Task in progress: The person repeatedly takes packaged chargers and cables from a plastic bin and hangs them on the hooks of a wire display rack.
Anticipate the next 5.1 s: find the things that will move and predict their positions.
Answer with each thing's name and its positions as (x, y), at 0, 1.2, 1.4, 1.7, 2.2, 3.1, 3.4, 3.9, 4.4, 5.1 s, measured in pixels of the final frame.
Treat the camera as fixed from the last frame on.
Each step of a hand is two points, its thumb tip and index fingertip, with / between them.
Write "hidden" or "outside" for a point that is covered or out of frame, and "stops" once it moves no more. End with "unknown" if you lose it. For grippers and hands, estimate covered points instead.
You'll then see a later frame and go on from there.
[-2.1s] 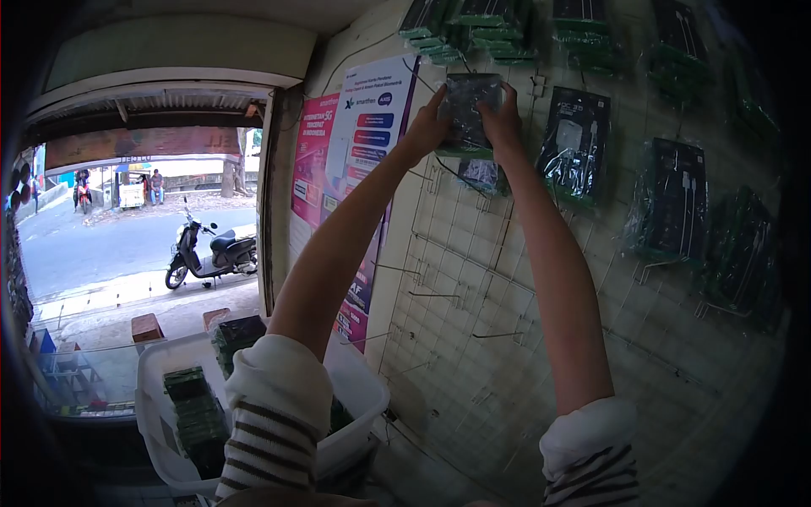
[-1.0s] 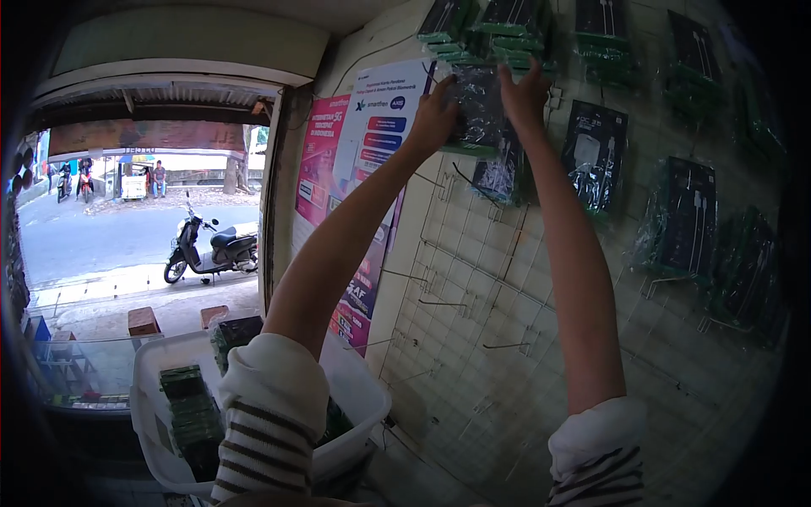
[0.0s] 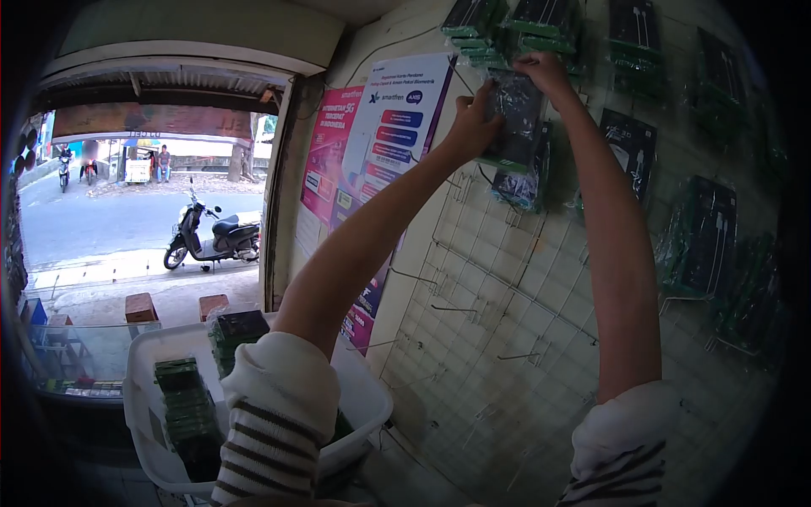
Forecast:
flat black and green package in plastic wrap: (512, 119) (504, 112) (506, 110) (504, 110) (502, 111) (515, 126) (516, 133) (519, 152) (510, 155) (516, 166)
left hand: (500, 120)/(490, 80) (488, 113)/(484, 75) (487, 112)/(484, 76) (483, 106)/(476, 71) (480, 104)/(479, 75) (487, 111)/(486, 87) (510, 137)/(481, 89) (511, 171)/(496, 125) (500, 146)/(496, 115) (295, 424)/(299, 412)
right hand: (510, 68)/(515, 64) (514, 67)/(528, 60) (515, 67)/(521, 56) (510, 67)/(513, 55) (508, 60)/(511, 57) (506, 74)/(516, 70) (515, 91)/(524, 80) (528, 126)/(540, 106) (522, 145)/(542, 113) (332, 451)/(319, 416)

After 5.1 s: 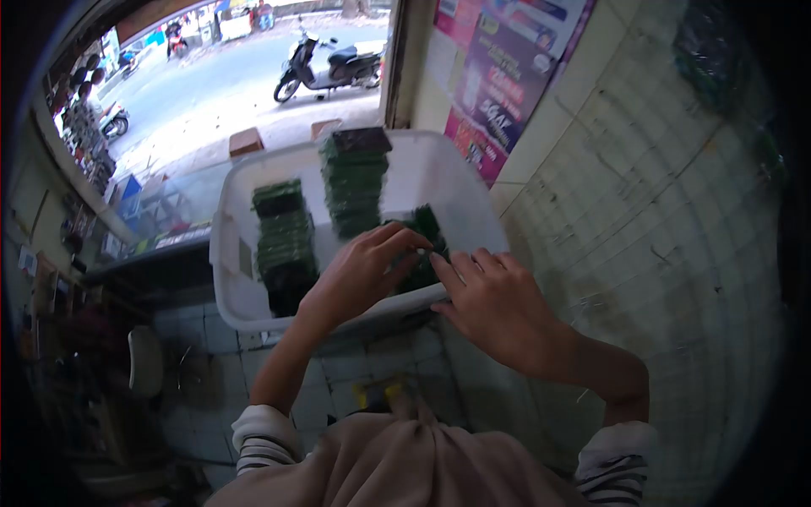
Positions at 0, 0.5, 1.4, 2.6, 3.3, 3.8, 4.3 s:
narrow black and green charger box: hidden (372, 264) (375, 287) (428, 229) (522, 238) (592, 284) (683, 345)
left hand: (411, 261)/(420, 245) (340, 325)/(344, 317) (364, 291)/(360, 277) (425, 209)/(423, 187) (530, 234)/(530, 209) (595, 239)/(597, 228) (707, 302)/(703, 297)
right hand: (448, 305)/(446, 256) (391, 300)/(384, 295) (367, 293)/(369, 259) (422, 238)/(432, 203) (549, 224)/(550, 216) (619, 248)/(623, 244) (705, 327)/(716, 318)

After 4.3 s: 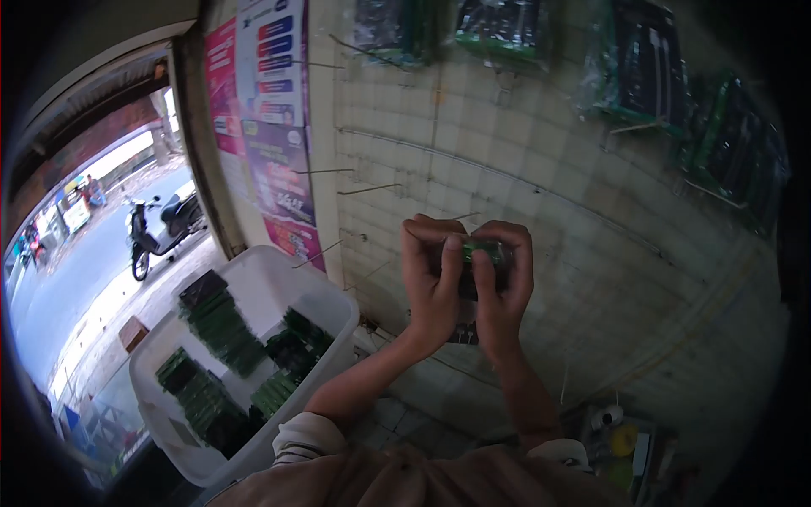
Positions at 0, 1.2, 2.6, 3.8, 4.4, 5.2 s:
narrow black and green charger box: (471, 281) (637, 357) (732, 322) (726, 328) (739, 332) (753, 306)
left hand: (454, 236)/(447, 235) (665, 325)/(658, 290) (759, 282)/(757, 258) (758, 288)/(754, 269) (763, 278)/(761, 268) (779, 247)/(774, 247)
right hand: (473, 253)/(484, 236) (675, 340)/(681, 337) (762, 290)/(756, 285) (754, 304)/(758, 297) (769, 289)/(772, 286) unknown

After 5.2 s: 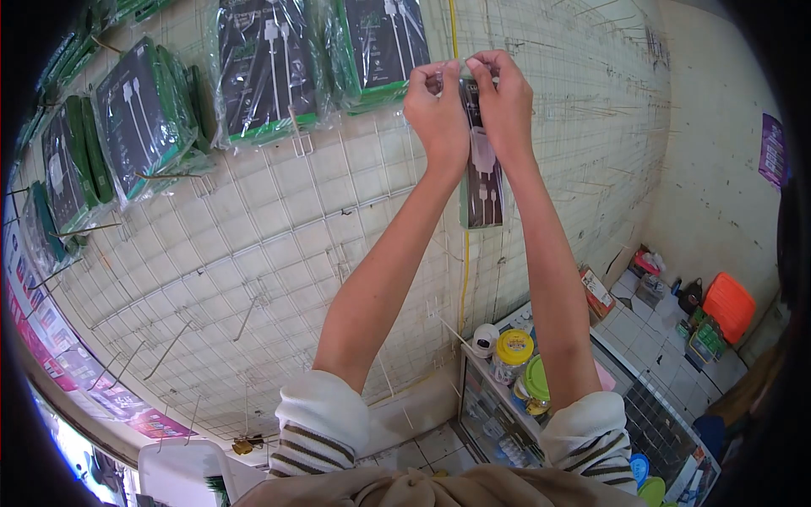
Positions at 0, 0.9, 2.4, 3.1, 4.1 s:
narrow black and green charger box: (482, 152) (442, 162) (424, 155) stops
left hand: (454, 65)/(451, 73) (425, 98)/(417, 100) outside outside outside
right hand: (475, 65)/(479, 63) (434, 94)/(440, 97) (340, 499)/(332, 502) outside outside

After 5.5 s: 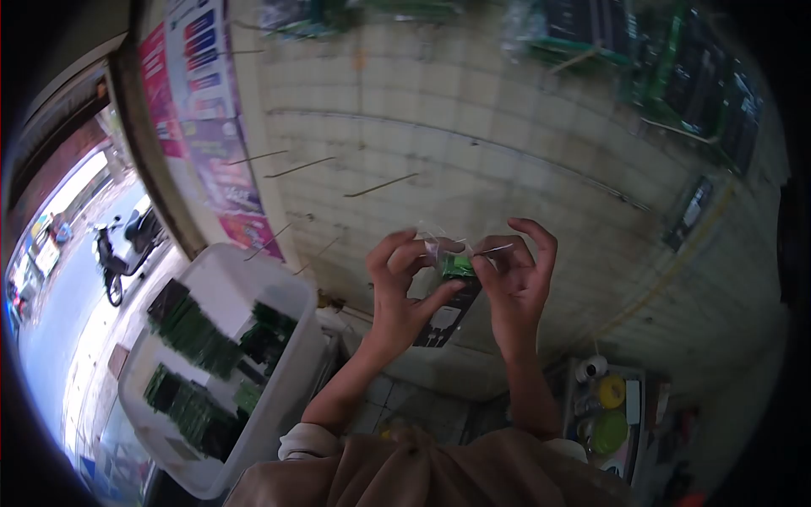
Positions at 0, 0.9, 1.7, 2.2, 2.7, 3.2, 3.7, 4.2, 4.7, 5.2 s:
narrow black and green charger box: (450, 298) (646, 322) (725, 258) (723, 245) (721, 242) (717, 243) (723, 249) (723, 250) (721, 250) (695, 228)
left hand: (458, 280)/(413, 220) (664, 293)/(673, 258) (763, 197)/(754, 192) (759, 187)/(747, 181) (761, 192)/(748, 183) (758, 193)/(749, 187) (756, 195)/(750, 192) (759, 196)/(750, 189) (757, 195)/(749, 187) (724, 185)/(719, 178)
right hand: (477, 264)/(516, 219) (691, 282)/(696, 278) (768, 206)/(766, 204) (759, 191)/(756, 192) (757, 189)/(754, 192) (758, 195)/(755, 198) (758, 203)/(754, 201) (758, 203)/(756, 203) (759, 198)/(754, 199) (725, 181)/(722, 182)

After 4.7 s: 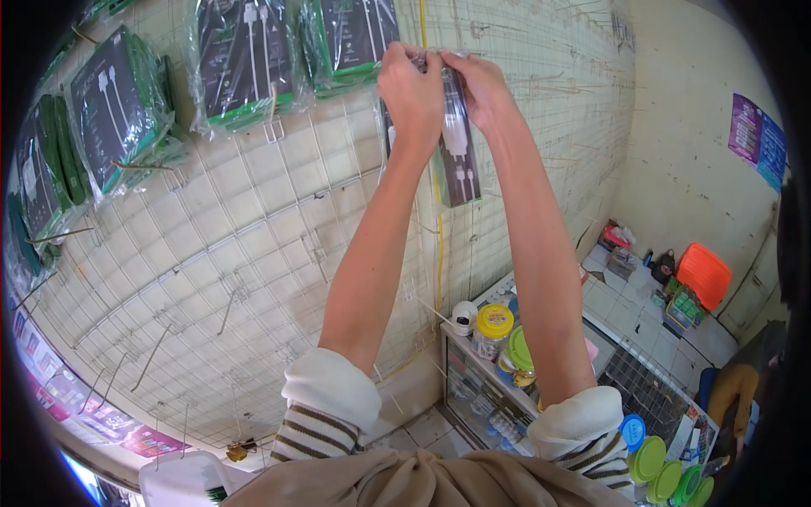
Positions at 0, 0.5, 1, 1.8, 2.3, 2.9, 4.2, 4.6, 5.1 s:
narrow black and green charger box: (455, 136) (410, 142) (394, 139) hidden hidden hidden hidden (365, 153) (365, 153)
narrow black and green charger box: hidden hidden hidden hidden outside outside outside (188, 407) (282, 326)
left hand: (433, 52)/(418, 57) (397, 84)/(387, 84) (404, 120)/(358, 103) outside outside outside outside/(156, 504) (201, 411)/(170, 403) (288, 318)/(252, 290)
right hand: (443, 52)/(441, 58) (407, 76)/(407, 81) (422, 91)/(431, 86) (418, 472)/(418, 472) outside outside (158, 505)/(144, 482) (171, 391)/(171, 391) (273, 302)/(270, 294)

